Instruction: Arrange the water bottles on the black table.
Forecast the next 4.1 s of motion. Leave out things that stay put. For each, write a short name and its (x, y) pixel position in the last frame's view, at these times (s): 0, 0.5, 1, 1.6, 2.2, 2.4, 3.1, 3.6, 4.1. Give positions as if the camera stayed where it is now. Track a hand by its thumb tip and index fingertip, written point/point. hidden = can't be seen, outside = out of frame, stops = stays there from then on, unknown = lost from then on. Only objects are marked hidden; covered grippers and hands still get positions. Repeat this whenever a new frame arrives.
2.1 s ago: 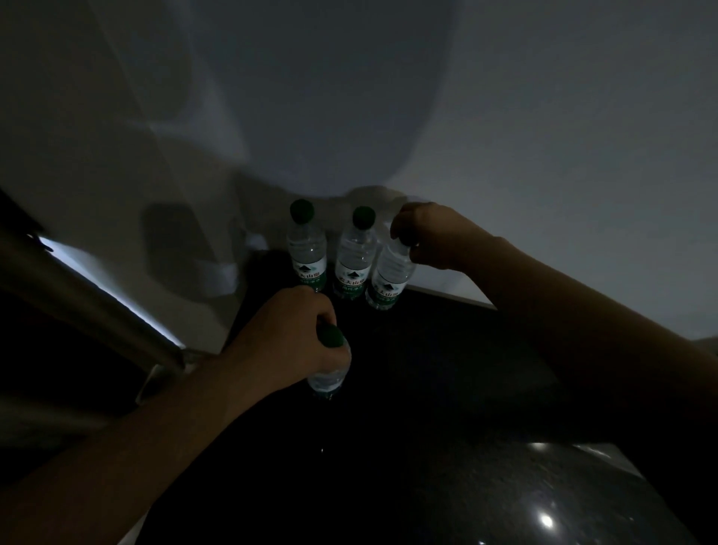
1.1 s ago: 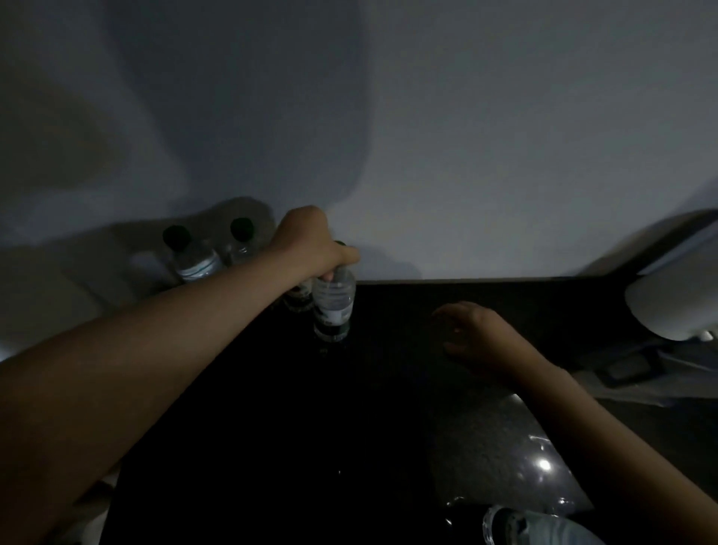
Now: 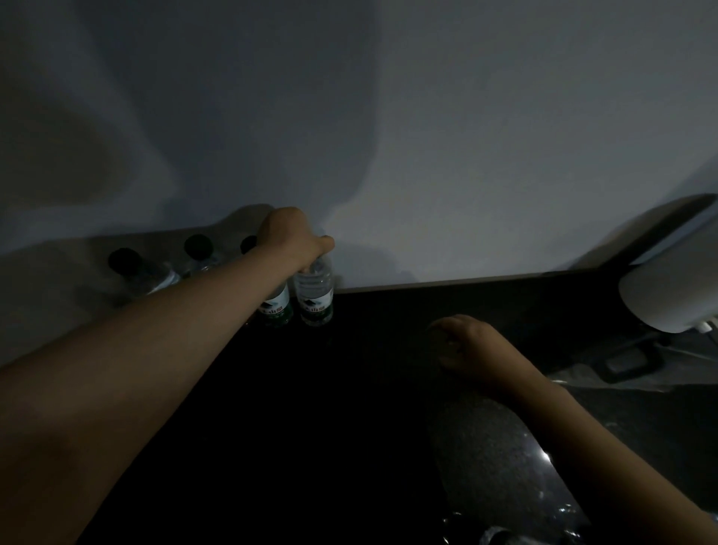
green-capped water bottle: (516, 538) (516, 538) (516, 538) (516, 538) (516, 538) (516, 538) outside outside outside
left hand: (327, 237)/(303, 253) (325, 236)/(300, 253) (341, 225)/(310, 248) (352, 348)/(333, 336) outside outside outside outside outside
right hand: (437, 356)/(423, 320) (435, 360)/(421, 324) (442, 364)/(429, 326) (464, 420)/(449, 367) outside outside outside outside outside

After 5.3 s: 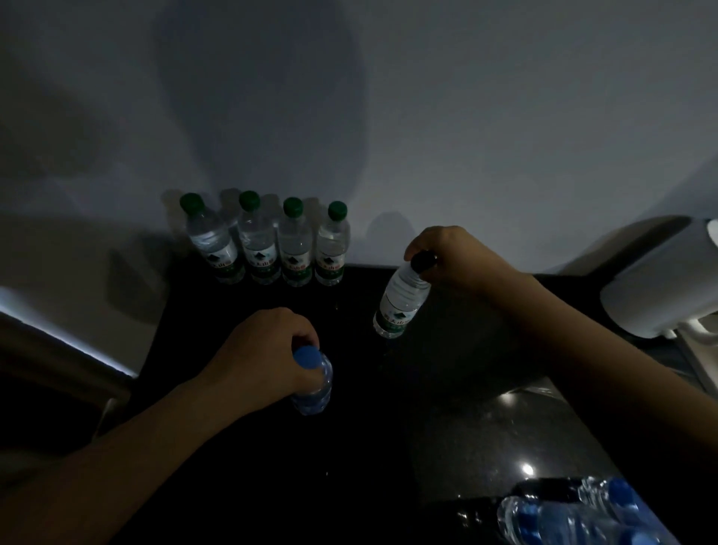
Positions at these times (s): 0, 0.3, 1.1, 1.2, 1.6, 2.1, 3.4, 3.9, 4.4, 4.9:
green-capped water bottle: (404, 296) (387, 266) (371, 248) (369, 248) (365, 247) (370, 250) stops
blue-capped water bottle: (313, 382) (311, 351) (302, 334) (302, 333) (299, 335) (308, 335) (411, 267) (404, 257) (406, 255) (401, 252)
left hand: (325, 376)/(323, 356) (321, 340)/(320, 319) (311, 318)/(307, 299) (309, 318)/(305, 298) (305, 317)/(302, 297) (316, 317)/(312, 298) (432, 246)/(433, 240) (422, 233)/(433, 227) (424, 231)/(435, 225) (421, 224)/(429, 218)
right hand: (426, 266)/(408, 254) (401, 233)/(389, 227) (379, 213)/(368, 207) (376, 213)/(365, 208) (370, 211)/(359, 207) (385, 222)/(376, 189) (482, 350)/(477, 345) (474, 343)/(470, 336) stops

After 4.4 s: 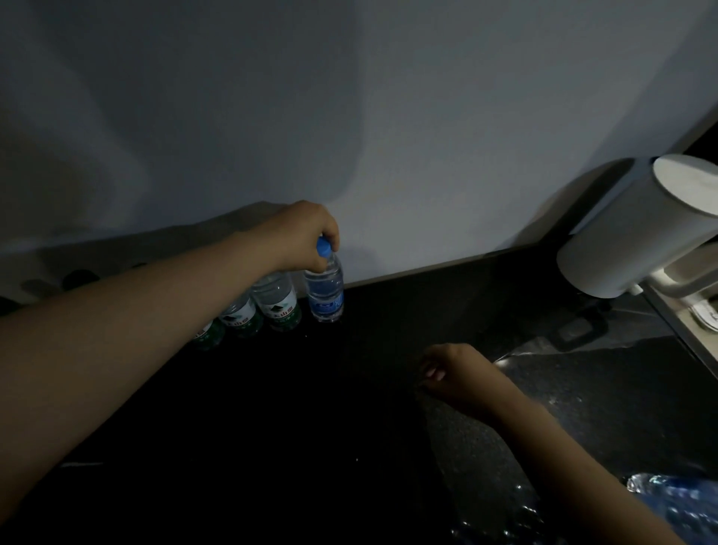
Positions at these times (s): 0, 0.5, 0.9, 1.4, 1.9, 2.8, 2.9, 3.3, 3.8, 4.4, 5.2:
blue-capped water bottle: hidden hidden hidden hidden outside outside outside outside outside outside (450, 341)
blue-capped water bottle: outside outside outside outside outside outside outside outside outside (498, 534) (351, 380)
left hand: (324, 262)/(337, 250) (319, 254)/(329, 242) (317, 242)/(326, 234) (315, 246)/(330, 233) (364, 351)/(381, 326) outside outside outside outside outside (370, 387)/(367, 366)
right hand: (422, 380)/(414, 370) (420, 377)/(414, 367) (421, 376)/(415, 366) (424, 383)/(417, 371) (489, 441)/(476, 415) outside outside outside outside outside (476, 333)/(475, 300)

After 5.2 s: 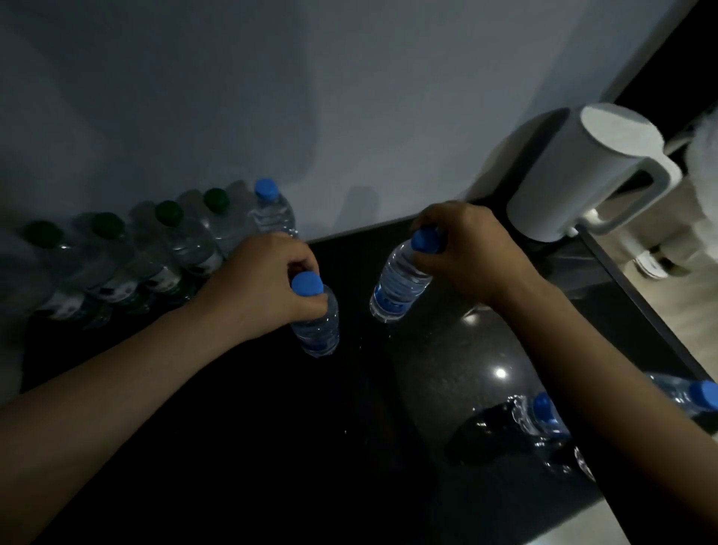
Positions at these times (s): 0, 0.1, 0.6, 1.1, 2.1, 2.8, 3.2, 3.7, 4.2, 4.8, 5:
blue-capped water bottle: (403, 278) (385, 264) (340, 220) (321, 219) (327, 223) stops
blue-capped water bottle: (315, 318) (303, 311) (264, 306) (257, 304) (291, 287) (371, 228) (359, 214) (365, 207) (365, 207) (373, 214) (373, 214)
left hand: (321, 302)/(317, 284) (305, 293)/(298, 279) (263, 283)/(251, 269) (256, 279)/(245, 265) (301, 255)/(286, 245) (380, 204)/(378, 188) (366, 194)/(374, 184) (373, 184)/(380, 179) (373, 183)/(383, 176) (386, 180)/(400, 164) (398, 202)/(411, 189)
right hand: (413, 254)/(413, 227) (392, 235)/(391, 209) (339, 184)/(329, 165) (317, 187)/(308, 171) (402, 254)/(410, 244) (444, 290)/(448, 282) (443, 289)/(446, 281) (434, 288)/(437, 280) (432, 288)/(435, 279) (445, 292)/(447, 284) (458, 298)/(462, 288)

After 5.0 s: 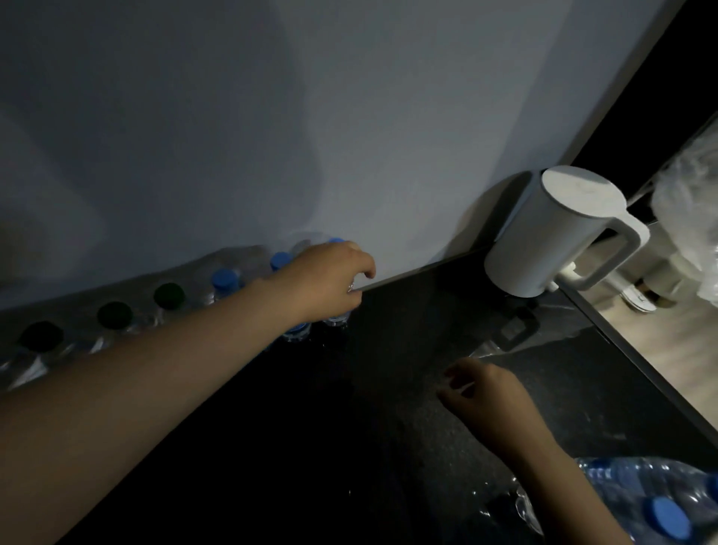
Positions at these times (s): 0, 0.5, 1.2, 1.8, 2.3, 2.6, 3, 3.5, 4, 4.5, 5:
blue-capped water bottle: hidden (689, 505) (689, 505) (689, 505) (675, 512) (659, 493) (537, 393) (421, 300) (372, 276) (369, 274) (388, 274)
blue-capped water bottle: (623, 497) (623, 497) (623, 497) (627, 543) outside (529, 523) (451, 466) (351, 412) (307, 384) (312, 372) (350, 359)
left hand: (361, 290)/(375, 274) (439, 433)/(456, 399) (610, 522)/(627, 485) outside/(685, 508) outside/(626, 521) (565, 524)/(560, 490) (464, 457)/(465, 431) (356, 398)/(358, 378) (312, 373)/(309, 357) (314, 362)/(314, 346) (356, 347)/(355, 330)
right hand: (437, 388)/(441, 374) (538, 505)/(537, 463) outside outside (689, 495)/(703, 466) (666, 450)/(693, 444) (543, 359)/(554, 342) (422, 267)/(425, 245) (375, 246)/(376, 226) (377, 243)/(375, 225) (453, 307)/(449, 291)

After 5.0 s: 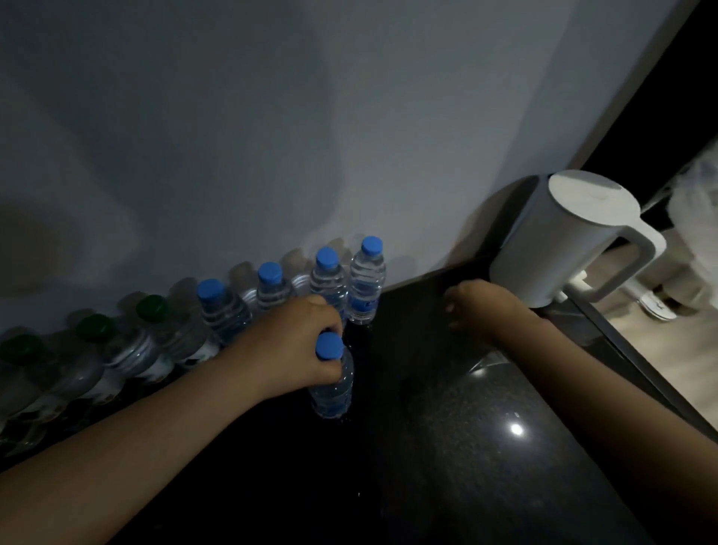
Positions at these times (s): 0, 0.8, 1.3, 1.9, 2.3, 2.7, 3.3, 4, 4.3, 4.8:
blue-capped water bottle: (331, 380) (421, 289) (413, 275) (414, 277) (420, 286) stops
blue-capped water bottle: outside outside outside outside outside outside outside (521, 406) (476, 340) (450, 297)
left hand: (341, 365)/(340, 347) (434, 269)/(432, 251) (427, 252)/(429, 241) (431, 248)/(428, 229) (444, 293)/(445, 280) (522, 425)/(530, 389) (594, 537)/(597, 492) (432, 438)/(435, 403) (390, 402)/(392, 375) (371, 371)/(372, 347)
right hand: (449, 320)/(446, 303) (501, 404)/(498, 391) (488, 395)/(486, 380) (494, 400)/(493, 384) (557, 472)/(552, 438) outside/(645, 528) outside (560, 401)/(559, 373) (494, 313)/(501, 301) (459, 277)/(455, 261)

